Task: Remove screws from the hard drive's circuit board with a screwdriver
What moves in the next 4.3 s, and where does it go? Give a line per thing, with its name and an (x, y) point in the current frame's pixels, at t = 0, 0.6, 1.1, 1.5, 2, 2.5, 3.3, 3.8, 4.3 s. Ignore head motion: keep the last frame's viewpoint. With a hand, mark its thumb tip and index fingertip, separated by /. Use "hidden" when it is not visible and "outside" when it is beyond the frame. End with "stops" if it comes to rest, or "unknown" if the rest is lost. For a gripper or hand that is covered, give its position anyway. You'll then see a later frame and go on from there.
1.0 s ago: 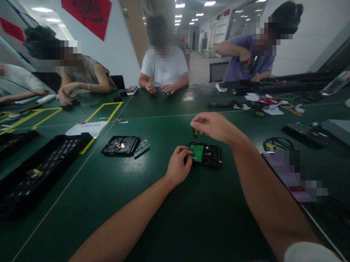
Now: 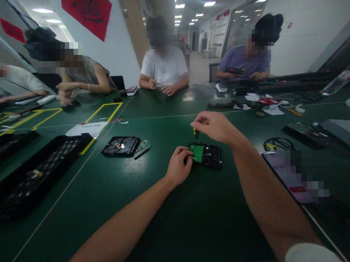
left hand: (189, 156)/(193, 154) (189, 156)/(194, 154) (190, 156)/(194, 154) (189, 156)/(194, 154) (189, 156)/(194, 154) (190, 156)/(194, 154) (190, 156)/(194, 154) (187, 155)/(190, 147) (186, 154)/(189, 148)
right hand: (192, 124)/(195, 126) (194, 125)/(188, 124) (193, 126)/(197, 125) (193, 121)/(192, 128) (192, 126)/(196, 128) (195, 121)/(190, 125) (193, 125)/(194, 127) (196, 124)/(190, 122) (194, 128)/(194, 125)

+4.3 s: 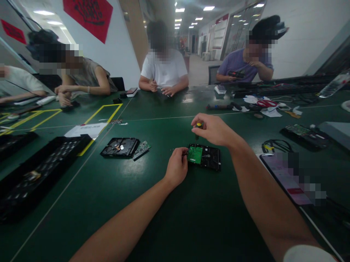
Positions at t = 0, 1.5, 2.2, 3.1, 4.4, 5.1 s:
right hand: (193, 130)/(193, 127) (193, 124)/(191, 128) (192, 125)/(195, 128) (192, 126)/(196, 125) (193, 123)/(191, 126) (193, 128)/(193, 127)

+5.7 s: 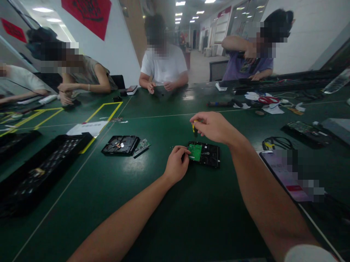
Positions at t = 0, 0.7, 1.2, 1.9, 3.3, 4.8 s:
yellow and black screwdriver: (195, 131) (195, 134) (196, 134) (196, 133) (196, 135) (175, 135)
left hand: (186, 155)/(191, 153) (186, 155)/(191, 153) (185, 155)/(190, 153) (186, 154)/(191, 153) (198, 135)/(195, 121) (177, 130)/(165, 123)
right hand: (194, 123)/(189, 123) (192, 126)/(194, 125) (192, 127)/(198, 126) (195, 127)/(194, 125) (198, 139)/(198, 131) (200, 153)/(207, 142)

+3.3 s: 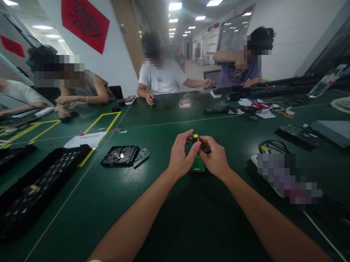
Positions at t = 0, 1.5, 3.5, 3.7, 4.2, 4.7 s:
yellow and black screwdriver: (196, 143) (175, 143) (179, 146) stops
left hand: (197, 143)/(194, 130) (176, 139)/(165, 132) (185, 145)/(170, 132) (186, 146)/(171, 132) (188, 146)/(175, 132) (187, 148)/(175, 134)
right hand: (197, 147)/(197, 139) (200, 160)/(206, 148) stops

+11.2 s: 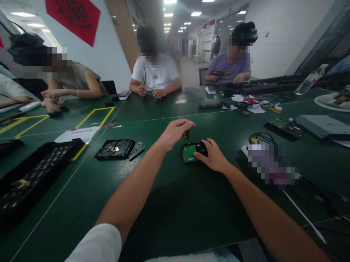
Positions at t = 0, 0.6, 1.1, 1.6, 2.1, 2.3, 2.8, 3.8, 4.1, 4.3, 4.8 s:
left hand: (193, 123)/(195, 127) (191, 121)/(193, 126) (195, 122)/(193, 125) (196, 126)/(194, 126) (192, 122)/(194, 125) (195, 125)/(193, 127) (195, 126)/(194, 125) (189, 122)/(189, 124) (189, 122)/(189, 124) (189, 123)/(189, 125) (189, 122)/(193, 121)

